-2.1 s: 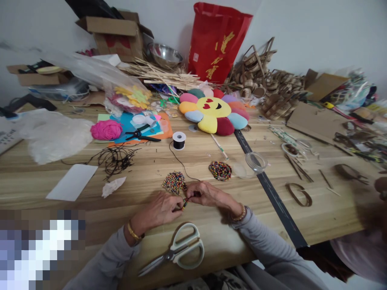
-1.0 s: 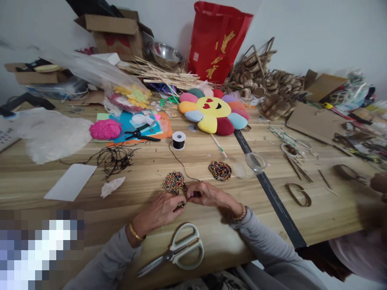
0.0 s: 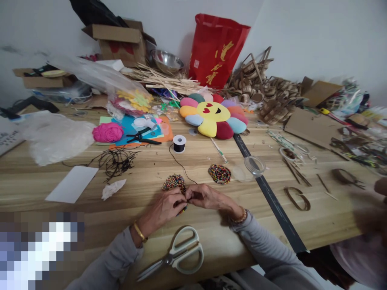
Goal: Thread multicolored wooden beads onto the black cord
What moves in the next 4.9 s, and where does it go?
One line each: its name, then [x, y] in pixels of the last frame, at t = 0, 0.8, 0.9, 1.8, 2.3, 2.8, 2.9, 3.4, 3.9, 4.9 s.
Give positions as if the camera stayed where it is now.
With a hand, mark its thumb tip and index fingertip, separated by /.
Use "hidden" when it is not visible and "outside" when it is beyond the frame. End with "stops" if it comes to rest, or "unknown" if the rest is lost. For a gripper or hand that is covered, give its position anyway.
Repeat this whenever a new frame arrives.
black cord strung with multicolored beads: [184, 207] [181, 211] [181, 212] [190, 217] [188, 217] [187, 218] [188, 218] [188, 219] [188, 219] [183, 221]
left hand: [186, 203]/[185, 207] [182, 201]/[180, 206] [181, 200]/[180, 205] [176, 202]/[175, 206] [178, 199]/[176, 203] [177, 199]/[177, 203] [177, 199]/[178, 201] [180, 198]/[179, 199] [175, 192]/[174, 194] [168, 187]/[168, 189]
right hand: [190, 203]/[188, 203] [195, 198]/[190, 194] [195, 200]/[191, 197] [205, 191]/[203, 192] [181, 198]/[181, 196] [179, 196]/[181, 196] [180, 195]/[182, 195] [177, 203]/[178, 202] [179, 198]/[181, 199] [179, 214]/[178, 217]

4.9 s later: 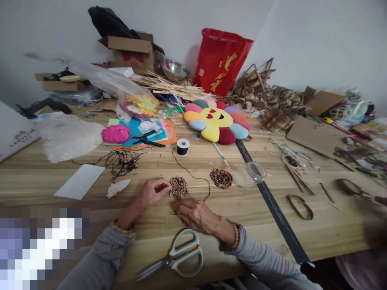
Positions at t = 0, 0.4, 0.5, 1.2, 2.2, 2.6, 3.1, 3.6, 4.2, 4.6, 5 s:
left hand: [171, 188]/[170, 190] [175, 194]/[177, 198] [175, 195]/[178, 198] [178, 199]/[179, 202] [178, 195]/[179, 195] [178, 195]/[179, 195] [179, 195]/[179, 196] [181, 197]/[182, 199] stops
right hand: [180, 215]/[179, 218] [182, 203]/[184, 206] [183, 201]/[184, 204] [184, 197]/[185, 201] [184, 198]/[185, 202] [183, 199]/[184, 202] [183, 199]/[184, 202] [183, 200]/[183, 202] [182, 200]/[182, 203] [182, 201]/[184, 200] [182, 201]/[184, 199]

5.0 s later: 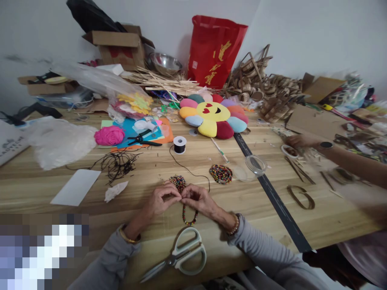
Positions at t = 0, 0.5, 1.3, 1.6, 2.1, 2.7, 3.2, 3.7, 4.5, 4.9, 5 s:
left hand: [182, 198]/[180, 201] [180, 199]/[180, 202] [178, 195]/[179, 196] [179, 196]/[179, 197] [179, 197]/[180, 198] [180, 199]/[179, 200] [182, 198]/[181, 201] [176, 192]/[177, 195] [177, 196]/[177, 199] stops
right hand: [181, 201]/[183, 199] [183, 196]/[185, 199] [183, 198]/[184, 200] [182, 198]/[184, 200] [182, 199]/[184, 201] [181, 201]/[184, 199] [181, 202]/[183, 198] [185, 194]/[185, 196] [184, 198]/[184, 197] stops

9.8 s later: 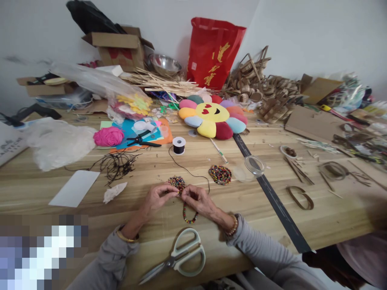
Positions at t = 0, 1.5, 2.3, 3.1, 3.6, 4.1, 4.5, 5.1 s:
black cord strung with multicolored beads: [189, 222] [189, 222] [190, 224] [192, 221] [191, 221] [191, 220] [189, 223] [176, 221]
left hand: [178, 194]/[178, 194] [179, 198]/[177, 199] [183, 195]/[184, 195] [184, 200]/[183, 205] [182, 198]/[181, 204] stops
right hand: [182, 197]/[183, 200] [181, 198]/[183, 199] [184, 198]/[184, 198] [208, 195]/[205, 197] [204, 199]/[206, 202] [207, 201]/[204, 204] [202, 203]/[203, 207] [183, 199]/[183, 200]

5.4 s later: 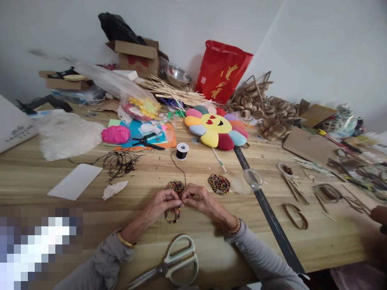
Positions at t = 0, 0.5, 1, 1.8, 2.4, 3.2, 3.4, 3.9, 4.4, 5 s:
black cord strung with multicolored beads: [172, 222] [172, 223] [171, 223] [172, 222] [173, 222] [179, 216] [179, 219] [179, 222] [173, 218] [171, 219]
left hand: [183, 202]/[178, 204] [184, 203]/[178, 205] [184, 204]/[178, 205] [184, 209]/[179, 210] [184, 206]/[182, 207] [182, 202]/[179, 204] [181, 202]/[180, 204] [187, 206]/[186, 207] stops
right hand: [182, 201]/[183, 203] [185, 203]/[181, 204] [183, 202]/[182, 208] [182, 206]/[181, 207] [184, 202]/[184, 204] [196, 202]/[196, 207] [196, 205]/[195, 209] [193, 210]/[193, 212] [187, 207]/[187, 206] [189, 204]/[187, 206]

